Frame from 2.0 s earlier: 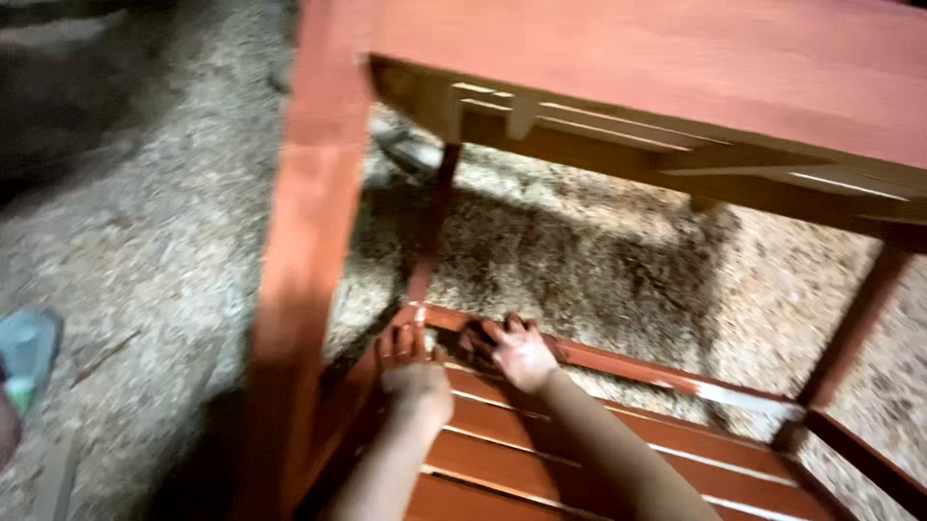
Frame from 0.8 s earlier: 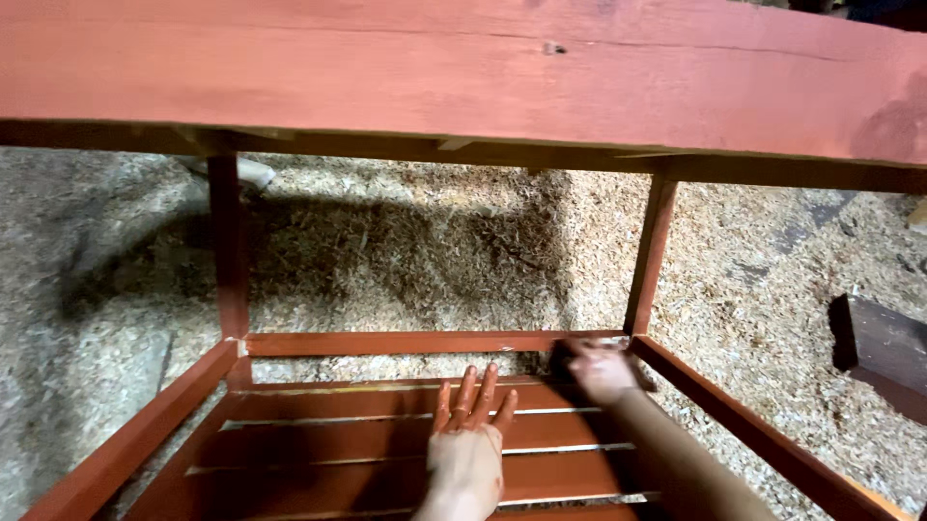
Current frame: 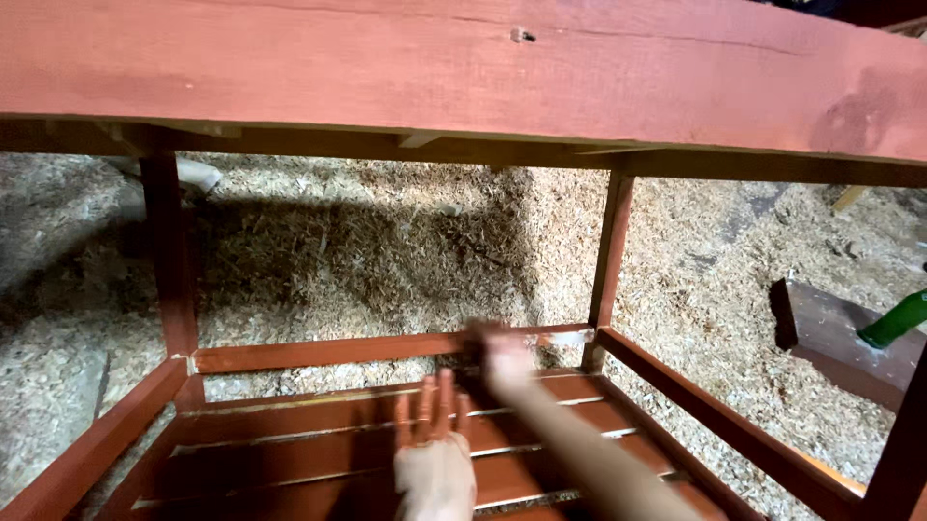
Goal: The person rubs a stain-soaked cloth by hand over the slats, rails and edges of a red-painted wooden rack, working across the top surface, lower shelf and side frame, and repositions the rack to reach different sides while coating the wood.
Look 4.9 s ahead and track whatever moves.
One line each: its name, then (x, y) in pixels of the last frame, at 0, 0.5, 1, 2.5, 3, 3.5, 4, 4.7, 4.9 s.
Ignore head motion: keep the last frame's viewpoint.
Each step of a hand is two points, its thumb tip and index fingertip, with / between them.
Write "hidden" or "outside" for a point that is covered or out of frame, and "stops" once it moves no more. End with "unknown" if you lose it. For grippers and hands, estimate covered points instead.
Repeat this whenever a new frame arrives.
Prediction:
stain-soaked reddish-brown cloth: (484, 344) (527, 340) (533, 341) (552, 351) (562, 352) (573, 348) (567, 364) (564, 366) (565, 353)
left hand: (457, 444)/(462, 396) (443, 424)/(440, 381) (441, 420)/(439, 376) (444, 411)/(435, 369) (469, 426)/(461, 387) (457, 429)/(456, 380) (454, 460)/(489, 377) (427, 463)/(481, 376) (426, 465)/(475, 378)
right hand: (477, 340)/(470, 329) (530, 345)/(514, 328) (540, 346)/(515, 327) (542, 342)/(565, 334) (551, 346)/(573, 344) (583, 325)/(588, 329) (579, 334)/(579, 345) (570, 351)/(566, 348) (563, 338)/(569, 338)

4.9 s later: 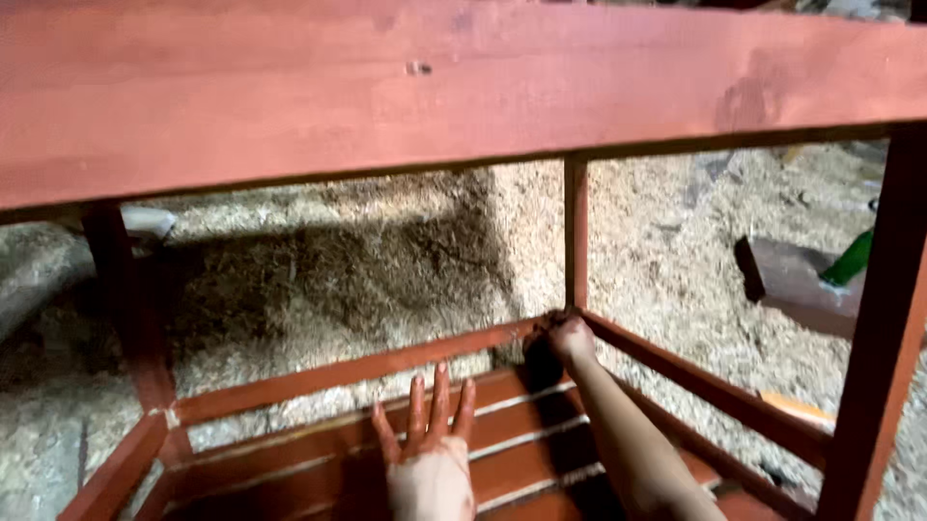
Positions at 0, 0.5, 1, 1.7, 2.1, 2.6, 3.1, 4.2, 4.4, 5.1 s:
stain-soaked reddish-brown cloth: (547, 339) (499, 350) (481, 359) (561, 355) (560, 359) (557, 365) (524, 414) (561, 358) (555, 350) (561, 341)
left hand: (428, 471)/(462, 378) (462, 428)/(462, 369) (438, 466)/(443, 378) (432, 468)/(449, 384) (446, 477)/(462, 392) (467, 481)/(465, 403) (445, 491)/(454, 403) (459, 479)/(459, 402) (464, 461)/(460, 392) (466, 475)/(458, 404)
right hand: (543, 325)/(549, 324) (498, 340)/(512, 340) (483, 337)/(497, 343) (545, 348)/(568, 349) (544, 355)/(569, 344) (552, 350)/(578, 341) (513, 402)/(511, 382) (557, 375)/(554, 355) (552, 347)/(544, 333) (564, 339)/(567, 322)

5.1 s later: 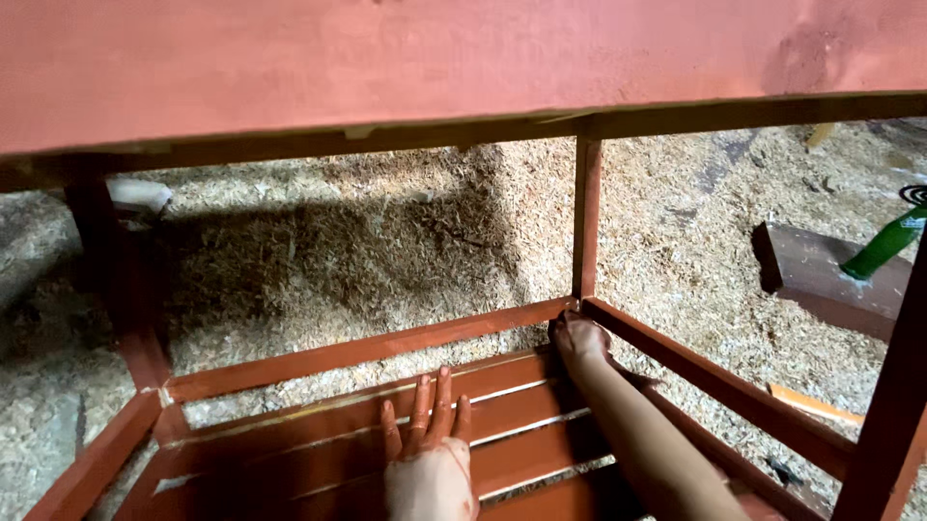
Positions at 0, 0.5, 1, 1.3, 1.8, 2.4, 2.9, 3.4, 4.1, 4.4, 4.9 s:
stain-soaked reddish-brown cloth: (566, 331) (595, 360) (577, 338) (570, 334) (568, 332) (578, 330) (598, 327) (556, 345) (459, 401) (457, 384) (570, 349)
left hand: (464, 470)/(458, 396) (460, 449)/(456, 390) (457, 436)/(455, 381) (455, 435)/(451, 386) (455, 442)/(454, 383) (452, 432)/(448, 385) (433, 403)/(428, 384) (432, 425)/(439, 396) (422, 417)/(409, 370) (428, 420)/(412, 368) (444, 458)/(424, 378)
right hand: (570, 329)/(574, 312) (587, 371)/(588, 370) (585, 343)/(586, 336) (574, 319)/(575, 296) (571, 344)/(574, 320) (587, 337)/(582, 324) (601, 334)/(606, 323) (542, 361)/(543, 333) (428, 429)/(437, 422) (458, 410)/(440, 375) (570, 338)/(581, 315)

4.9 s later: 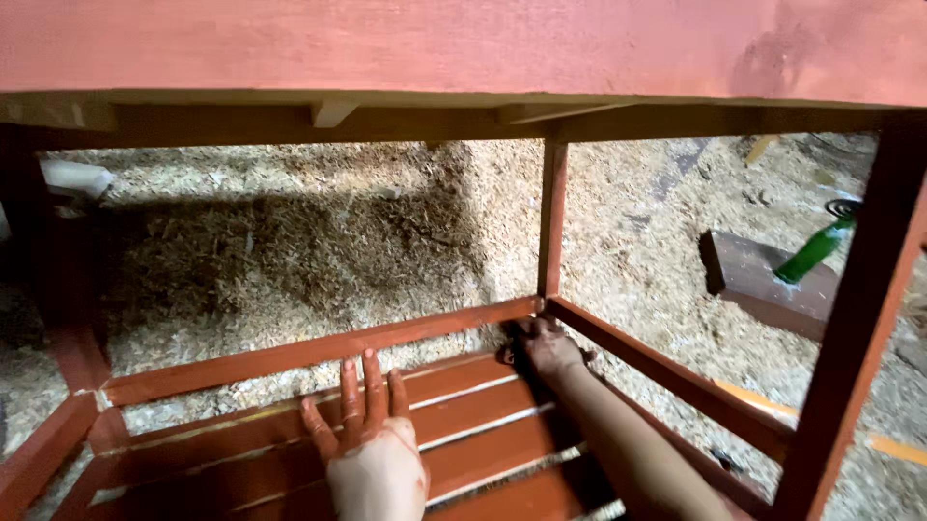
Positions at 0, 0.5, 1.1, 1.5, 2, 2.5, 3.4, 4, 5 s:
stain-soaked reddish-brown cloth: (529, 346) (552, 337) (538, 338) (578, 370) (576, 403) outside outside outside (595, 496)
left hand: (408, 448)/(388, 371) (416, 437)/(411, 375) (406, 442)/(406, 372) (427, 464)/(435, 387) (472, 489)/(484, 414) outside/(542, 488) (631, 483)/(627, 480) outside/(607, 496) outside/(491, 518)
right hand: (529, 336)/(539, 314) (548, 349)/(553, 348) (543, 339)/(540, 322) (582, 378)/(581, 376) (578, 409)/(577, 385) outside outside outside/(759, 510) (589, 518)/(620, 444)

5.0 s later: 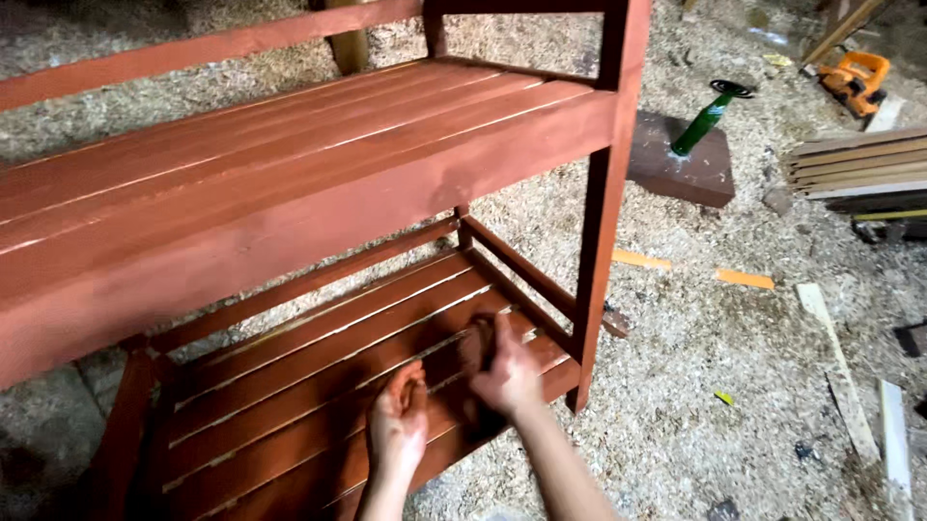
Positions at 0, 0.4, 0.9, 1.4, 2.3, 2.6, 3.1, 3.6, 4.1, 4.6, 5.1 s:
stain-soaked reddish-brown cloth: (482, 352) (527, 363) (543, 348) (554, 353) (554, 347) (555, 369) (475, 409) (547, 383) (502, 387) outside (477, 338)
left hand: (424, 388)/(422, 373) (402, 433)/(387, 405) (492, 408)/(474, 371) (509, 412)/(480, 360) (508, 418)/(478, 368) (486, 418)/(457, 372) (377, 445)/(352, 412) (381, 443)/(358, 410) (367, 439)/(344, 408) (150, 498)/(174, 462) (333, 435)/(312, 414)
right hand: (478, 365)/(500, 318) (507, 364)/(521, 330) (534, 341)/(535, 323) (525, 337)/(532, 317) (527, 333)/(535, 339) (535, 368)/(546, 352) (469, 423)/(466, 413) (565, 379)/(559, 350) (513, 368)/(503, 353) outside/(189, 519) (478, 326)/(484, 321)

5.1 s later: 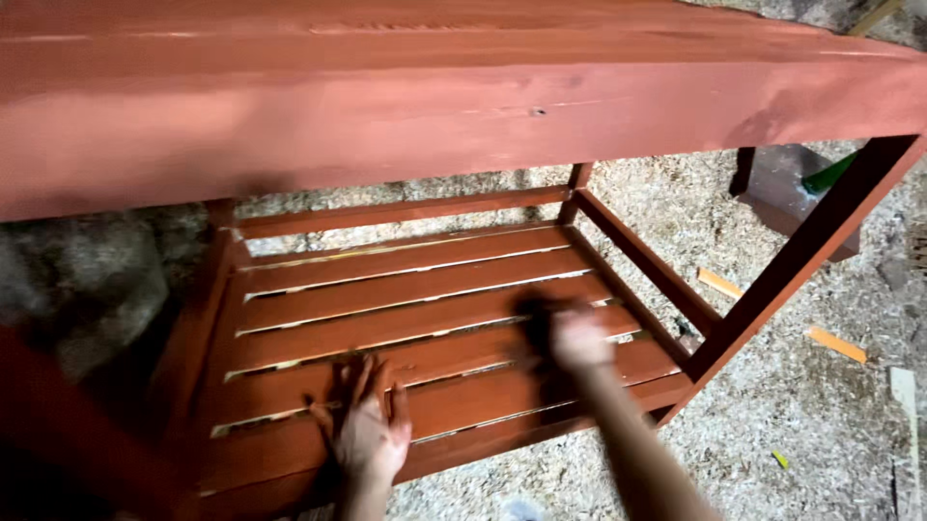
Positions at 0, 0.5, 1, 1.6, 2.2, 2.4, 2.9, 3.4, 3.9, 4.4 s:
stain-soaked reddish-brown cloth: (550, 330) (405, 352) (483, 301) (510, 292) (387, 274) (569, 254) (428, 267) (350, 292) (305, 261) (297, 247)
left hand: (400, 386)/(380, 357) (373, 396)/(348, 358) (433, 344)/(407, 308) (427, 344)/(404, 300) (388, 316)/(364, 287) (422, 309)/(398, 284) (346, 334)/(318, 297) (297, 334)/(268, 311) (297, 327)/(267, 306) (299, 315)/(269, 287)
right hand: (558, 318)/(562, 315) (408, 373)/(418, 360) (487, 309)/(491, 302) (511, 295)/(516, 285) (402, 283)/(409, 279) (573, 263)/(581, 261) (430, 261)/(439, 257) (364, 300)/(369, 290) (291, 266)/(285, 250) (282, 264)/(286, 251)

